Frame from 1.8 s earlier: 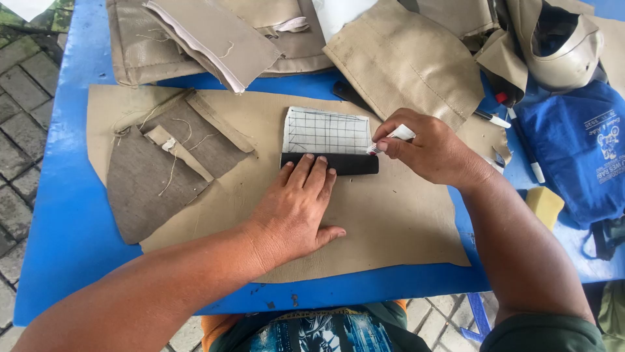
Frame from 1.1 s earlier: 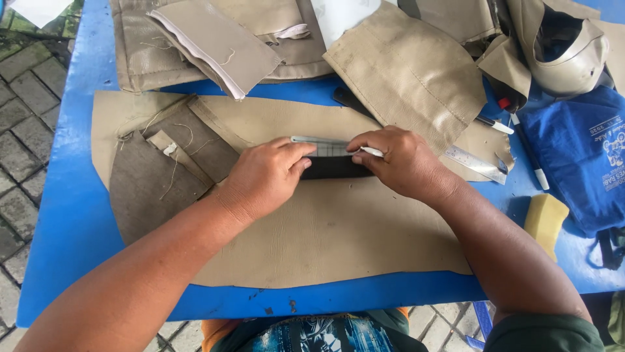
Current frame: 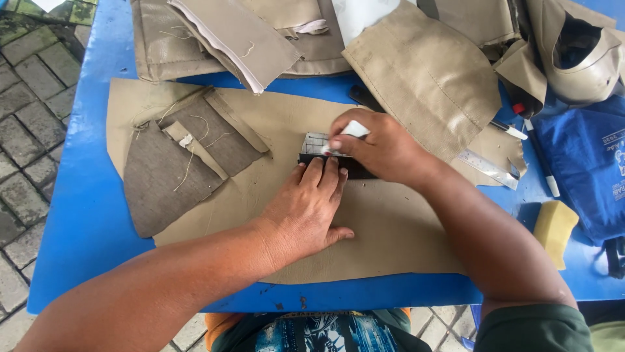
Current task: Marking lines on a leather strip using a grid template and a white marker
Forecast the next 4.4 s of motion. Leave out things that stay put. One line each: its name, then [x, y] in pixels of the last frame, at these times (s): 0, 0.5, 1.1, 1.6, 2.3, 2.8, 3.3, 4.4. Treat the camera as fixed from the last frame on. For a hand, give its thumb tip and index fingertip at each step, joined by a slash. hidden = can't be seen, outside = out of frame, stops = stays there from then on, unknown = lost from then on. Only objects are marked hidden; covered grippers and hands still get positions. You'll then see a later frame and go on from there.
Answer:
black leather strip with white grid backing: [327, 156] [346, 157] [341, 170] [347, 169] [353, 151] [328, 132] [338, 135] [338, 133]
small white marker tube: [347, 135] [386, 127] [362, 188] [381, 177] [399, 113] [373, 172] [380, 207] [329, 207]
left hand: [350, 234]/[341, 170] [345, 221]/[339, 171] [330, 176]/[324, 167] [323, 174]/[313, 178] [352, 202]/[332, 174] [311, 204]/[304, 171] [315, 215]/[311, 201] [297, 204]/[311, 178]
right hand: [330, 144]/[328, 133] [374, 135]/[360, 125] [362, 181]/[356, 179] [373, 172]/[377, 170] [382, 119]/[382, 115] [352, 183]/[359, 165] [375, 219]/[373, 205] [328, 212]/[319, 204]

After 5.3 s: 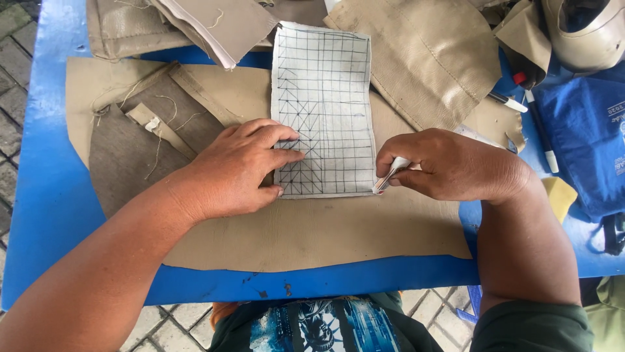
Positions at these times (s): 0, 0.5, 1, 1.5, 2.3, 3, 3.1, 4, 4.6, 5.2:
black leather strip with white grid backing: [323, 112] [321, 111] [320, 105] [320, 101] [320, 99] [321, 99] [323, 102] [322, 99] [321, 97] [320, 90]
small white marker tube: [391, 173] [363, 181] [366, 171] [366, 150] [365, 146] [381, 134] [384, 113] [366, 130] [375, 157] [356, 149]
left hand: [278, 190]/[301, 156] [281, 221]/[280, 183] [286, 213]/[281, 176] [290, 162]/[281, 161] [313, 201]/[320, 159] [341, 242]/[332, 163] [342, 243]/[331, 167] [337, 236]/[329, 167] [304, 183]/[295, 164] [290, 124]/[282, 127]
right hand: [394, 181]/[379, 177] [358, 195]/[332, 153] [362, 181]/[346, 172] [358, 162]/[351, 144] [359, 162]/[357, 137] [367, 138]/[358, 129] [363, 126]/[357, 111] [355, 146]/[353, 137] [363, 161]/[358, 153] [356, 138]/[354, 142]

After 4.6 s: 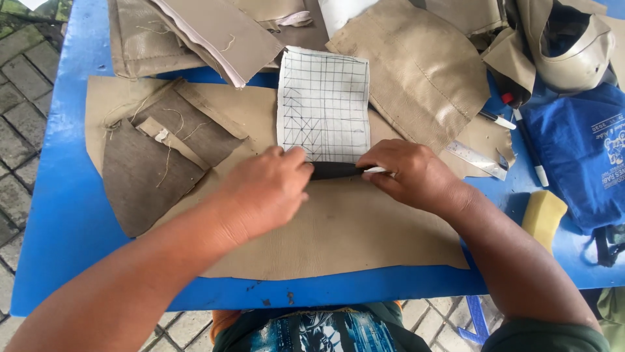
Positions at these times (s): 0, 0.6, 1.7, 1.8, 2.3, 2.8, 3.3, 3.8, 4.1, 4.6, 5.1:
black leather strip with white grid backing: [324, 114] [323, 108] [327, 136] [327, 136] [325, 115] [325, 120] [327, 137] [325, 133] [325, 128] [325, 127] [326, 135]
small white marker tube: [374, 170] [356, 163] [380, 176] [382, 148] [305, 151] [312, 147] [378, 151] [386, 178] [383, 157] [370, 164] [369, 178]
left hand: [307, 194]/[299, 177] [294, 139]/[287, 142] [340, 247]/[334, 184] [344, 256]/[335, 186] [344, 259]/[331, 192] [342, 259]/[334, 187] [339, 254]/[335, 187] [333, 219]/[328, 178] [315, 172]/[307, 167] [303, 155]/[295, 148] [334, 218]/[324, 178]
right hand: [363, 173]/[359, 166] [356, 152]/[354, 156] [360, 179]/[356, 170] [374, 157]/[361, 147] [290, 161]/[286, 149] [302, 145]/[298, 142] [365, 159]/[363, 151] [365, 190]/[365, 172] [369, 161]/[364, 153] [359, 163]/[361, 156] [359, 176]/[359, 170]

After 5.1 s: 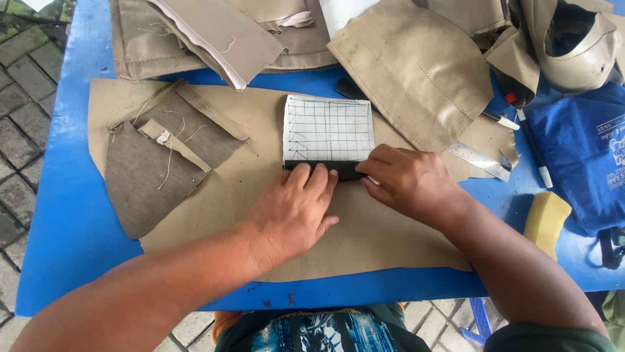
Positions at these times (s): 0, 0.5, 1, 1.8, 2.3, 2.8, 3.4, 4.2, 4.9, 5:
black leather strip with white grid backing: [328, 137] [331, 139] [316, 140] [328, 140] [331, 139] [329, 130] [331, 130] [293, 132] [332, 128] [330, 130]
small white marker tube: [372, 180] [385, 157] [339, 135] [361, 138] [386, 170] [375, 144] [386, 121] [306, 116] [394, 119] [379, 143]
left hand: [337, 220]/[327, 180] [334, 221]/[334, 175] [340, 228]/[338, 179] [337, 230]/[337, 178] [338, 208]/[331, 172] [301, 150]/[299, 131] [342, 211]/[331, 153] [343, 221]/[331, 155] [337, 212]/[333, 153] [337, 209]/[333, 152]
right hand: [362, 178]/[362, 172] [371, 159]/[374, 155] [327, 138]/[321, 122] [349, 149]/[347, 138] [362, 183]/[363, 166] [362, 151]/[365, 136] [368, 124]/[371, 109] [290, 128]/[288, 120] [377, 133]/[376, 122] [353, 156]/[354, 140]

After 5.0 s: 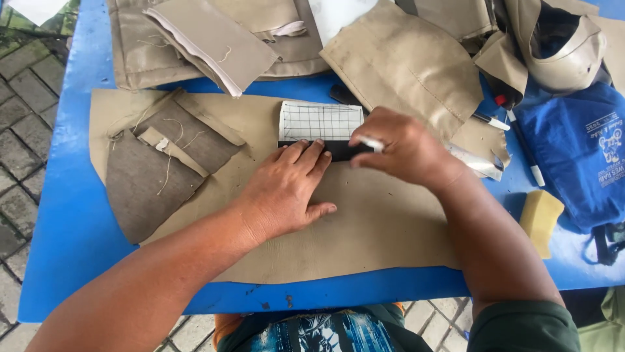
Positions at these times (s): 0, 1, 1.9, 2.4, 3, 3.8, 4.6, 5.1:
black leather strip with white grid backing: [322, 132] [324, 139] [313, 143] [326, 139] [323, 146] [333, 150] stops
small white marker tube: [370, 144] [363, 130] [310, 116] [388, 103] [343, 150] [408, 132] [396, 134] [405, 131]
left hand: [331, 209]/[326, 154] [318, 173]/[314, 153] [331, 204]/[314, 150] [324, 200]/[314, 149] [324, 203]/[321, 153] [306, 174]/[312, 155] stops
right hand: [345, 157]/[346, 142] [351, 141]/[352, 125] [291, 120]/[293, 114] [369, 108]/[368, 104] [349, 143]/[350, 150] [387, 129]/[380, 121] [386, 121]/[387, 128] [383, 118]/[387, 123]

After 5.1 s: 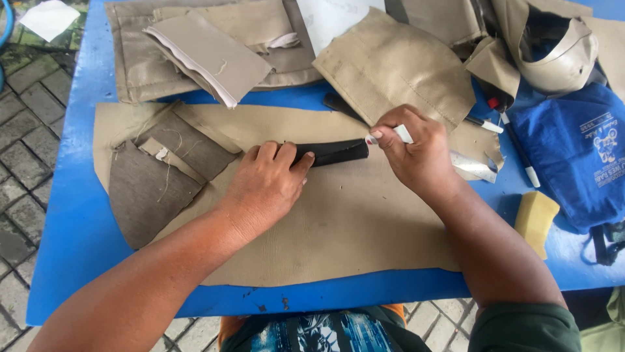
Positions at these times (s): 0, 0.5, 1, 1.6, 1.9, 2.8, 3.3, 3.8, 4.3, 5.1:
black leather strip with white grid backing: [325, 153] [317, 155] [321, 149] [324, 193] [331, 199] [323, 134] [319, 138] stops
small white marker tube: [393, 136] [360, 147] [362, 155] [358, 186] [371, 150] [360, 201] [356, 173] [299, 211] [335, 202] [374, 184]
left hand: [300, 179]/[305, 164] [297, 181]/[294, 163] [308, 180]/[311, 137] [304, 179]/[300, 174] [314, 233]/[305, 194] [288, 192]/[280, 196] [308, 219]/[305, 208] [274, 194]/[291, 183] [274, 208]/[290, 185] [290, 226]/[290, 195]
right hand: [371, 123]/[375, 128] [346, 143]/[346, 145] [338, 159]/[343, 141] [335, 197]/[340, 186] [352, 156]/[353, 150] [355, 211]/[353, 199] [338, 185]/[332, 172] [300, 221]/[286, 207] [336, 208]/[322, 205] [366, 198]/[357, 200]

